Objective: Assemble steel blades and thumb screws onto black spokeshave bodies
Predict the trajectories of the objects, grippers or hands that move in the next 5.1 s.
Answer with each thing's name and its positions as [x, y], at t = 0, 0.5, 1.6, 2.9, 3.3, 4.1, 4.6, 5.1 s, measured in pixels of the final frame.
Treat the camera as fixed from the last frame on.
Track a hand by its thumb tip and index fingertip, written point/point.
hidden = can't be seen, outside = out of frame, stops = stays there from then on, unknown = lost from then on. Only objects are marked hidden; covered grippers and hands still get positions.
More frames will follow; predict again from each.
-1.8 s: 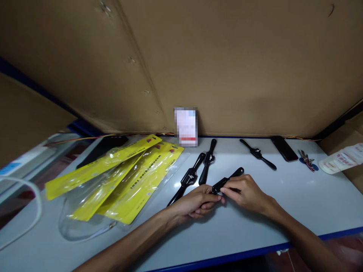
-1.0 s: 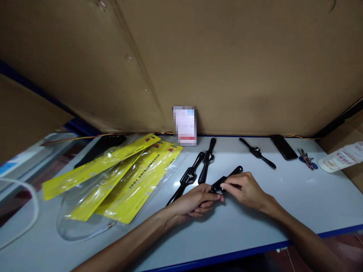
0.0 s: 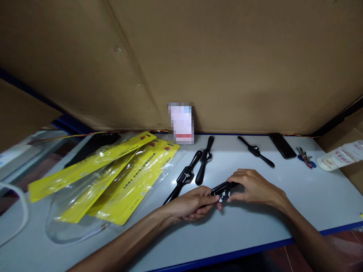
black spokeshave: [222, 190] [222, 190] [217, 190] [222, 167] [221, 170] [234, 156] [239, 154] [239, 154]
black spokeshave: [185, 176] [185, 176] [185, 176] [185, 176] [192, 171] [225, 150] [228, 146] [228, 146]
black spokeshave: [206, 156] [206, 156] [206, 156] [206, 156] [206, 156] [233, 151] [240, 147] [240, 147]
black spokeshave: [254, 151] [254, 151] [254, 151] [256, 152] [256, 151] [255, 145] [248, 164] [226, 194]
left hand: [223, 198]/[219, 210] [222, 196]/[219, 208] [224, 202]/[215, 204] [221, 190]/[218, 163] [200, 183]/[195, 165] [229, 166]/[232, 153] [223, 159]/[227, 166] [229, 195]/[218, 198]
right hand: [227, 198]/[227, 190] [222, 202]/[229, 190] [220, 193]/[223, 191] [262, 158]/[259, 155] [259, 156]/[257, 155] [259, 154]/[259, 154] [252, 170]/[254, 169] [245, 188]/[241, 189]

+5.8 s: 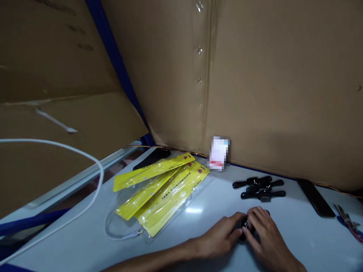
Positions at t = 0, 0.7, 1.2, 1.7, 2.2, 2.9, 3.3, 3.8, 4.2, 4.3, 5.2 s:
black spokeshave: [246, 226] [244, 222] [243, 223] [243, 221] [243, 222] [244, 224] [243, 223] [243, 223] [245, 222] [246, 223] [255, 234]
left hand: [244, 231]/[250, 223] [242, 226]/[244, 228] [242, 225]/[244, 226] [242, 225]/[244, 226] [242, 226]/[244, 226] [243, 226]/[244, 227] [243, 226]/[243, 226] [242, 226]/[246, 224] [243, 228]/[247, 222] [242, 232]/[247, 224] [255, 238]/[246, 233]
right hand: [246, 225]/[246, 228] [253, 225]/[245, 229] [252, 223]/[242, 220] [255, 223]/[245, 225] [254, 223]/[242, 221] [256, 223]/[243, 220] [255, 223]/[242, 220] [255, 223]/[242, 226] [248, 224]/[247, 220] [249, 229]/[247, 224] [265, 250]/[260, 241]

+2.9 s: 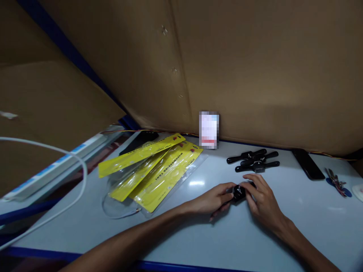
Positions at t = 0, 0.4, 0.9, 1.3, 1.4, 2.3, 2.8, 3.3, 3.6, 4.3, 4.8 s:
black spokeshave: [258, 167] [258, 167] [258, 167] [258, 167] [258, 167] [258, 167] [258, 167] [258, 167] [258, 167] [257, 165] [224, 165]
black spokeshave: [238, 193] [237, 193] [237, 193] [240, 192] [241, 193] [249, 202] [260, 196] [251, 192] [249, 193] [277, 189] [277, 189]
black cap plate: hidden hidden hidden hidden hidden [259, 212] [266, 220] [264, 218] [270, 216] stops
silver thumb screw: hidden hidden hidden hidden hidden hidden hidden hidden [273, 214] [277, 200] [277, 200]
left hand: [236, 196]/[238, 196] [237, 196]/[238, 196] [236, 196]/[240, 193] [237, 197]/[241, 192] [236, 200]/[241, 193] [248, 204]/[241, 200] [260, 197]/[250, 194] [249, 195]/[239, 191] [244, 200]/[245, 193] [247, 171]/[247, 173] [238, 180]/[232, 185]
right hand: [249, 192]/[237, 190] [249, 192]/[236, 191] [248, 193]/[236, 196] [242, 194]/[242, 191] [243, 198]/[241, 193] [258, 212]/[254, 205] [262, 222]/[258, 203] [263, 219]/[255, 216] [273, 214]/[264, 209] [252, 229]/[246, 209] [259, 226]/[258, 207]

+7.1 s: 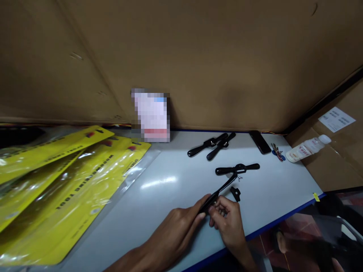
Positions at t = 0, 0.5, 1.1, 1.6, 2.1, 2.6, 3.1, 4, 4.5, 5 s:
black spokeshave: [211, 200] [207, 196] [205, 193] [203, 195] [204, 192] [203, 193] [204, 195] [202, 195] [198, 185] [204, 193]
silver thumb screw: [215, 204] [210, 200] [209, 198] [206, 198] [207, 195] [207, 197] [209, 199] [205, 201] [209, 189] [216, 196]
black cap plate: hidden hidden hidden hidden hidden hidden hidden [207, 199] [210, 186] [212, 190]
left hand: [202, 213]/[214, 195] [204, 206]/[215, 196] [202, 200]/[212, 194] [202, 199]/[212, 195] [201, 198]/[211, 193] [202, 198]/[211, 194] [203, 201]/[213, 194] [200, 201]/[210, 193] [192, 191]/[190, 199] [200, 200]/[206, 184]
right hand: [208, 207]/[213, 217] [210, 203]/[209, 208] [215, 204]/[203, 200] [214, 205]/[202, 201] [215, 203]/[204, 197] [215, 204]/[202, 201] [212, 201]/[209, 202] [205, 202]/[205, 200] [212, 207]/[208, 194] [211, 218]/[204, 221]

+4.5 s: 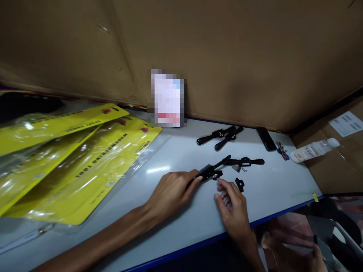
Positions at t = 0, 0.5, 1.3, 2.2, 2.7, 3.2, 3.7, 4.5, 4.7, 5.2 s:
black spokeshave: [206, 172] [211, 179] [239, 165] stops
black spokeshave: [230, 136] [230, 136] [233, 133] [228, 132] [221, 144] [201, 161] [193, 162] [201, 162] stops
silver thumb screw: [216, 177] [222, 184] hidden hidden hidden hidden hidden hidden hidden hidden
steel blade: hidden [210, 168] [221, 168] [221, 168] [221, 168] [221, 168] hidden hidden hidden hidden
left hand: [200, 177]/[196, 184] [207, 186]/[213, 172] [232, 143]/[227, 138] [236, 140]/[229, 137] [229, 134]/[217, 151] [208, 168]/[203, 170] [201, 172]/[201, 167] [199, 171]/[202, 169] [199, 172]/[204, 168] [199, 171]/[205, 169]
right hand: [218, 194]/[214, 181] [217, 203]/[210, 205] [214, 196]/[215, 176] [215, 195]/[217, 177] [216, 195]/[217, 176] [224, 185]/[223, 168] [219, 158]/[217, 152] [208, 163]/[213, 170] [205, 167]/[211, 173] [212, 168]/[206, 170]

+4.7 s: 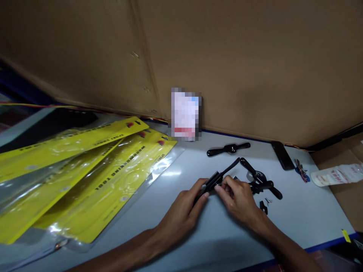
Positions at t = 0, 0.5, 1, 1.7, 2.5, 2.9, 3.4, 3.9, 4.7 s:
left hand: [210, 193]/[215, 188] [211, 192]/[216, 188] [209, 189]/[214, 184] [206, 188]/[212, 177] [206, 188]/[214, 177] [208, 189]/[215, 179] [208, 193]/[215, 183] stops
right hand: [216, 187]/[222, 194] [223, 189]/[217, 191] [226, 185]/[215, 184] [227, 190]/[224, 183] [224, 194]/[214, 185] [223, 185]/[217, 184] [219, 187]/[215, 184] [219, 187]/[215, 185] [221, 188]/[213, 193]

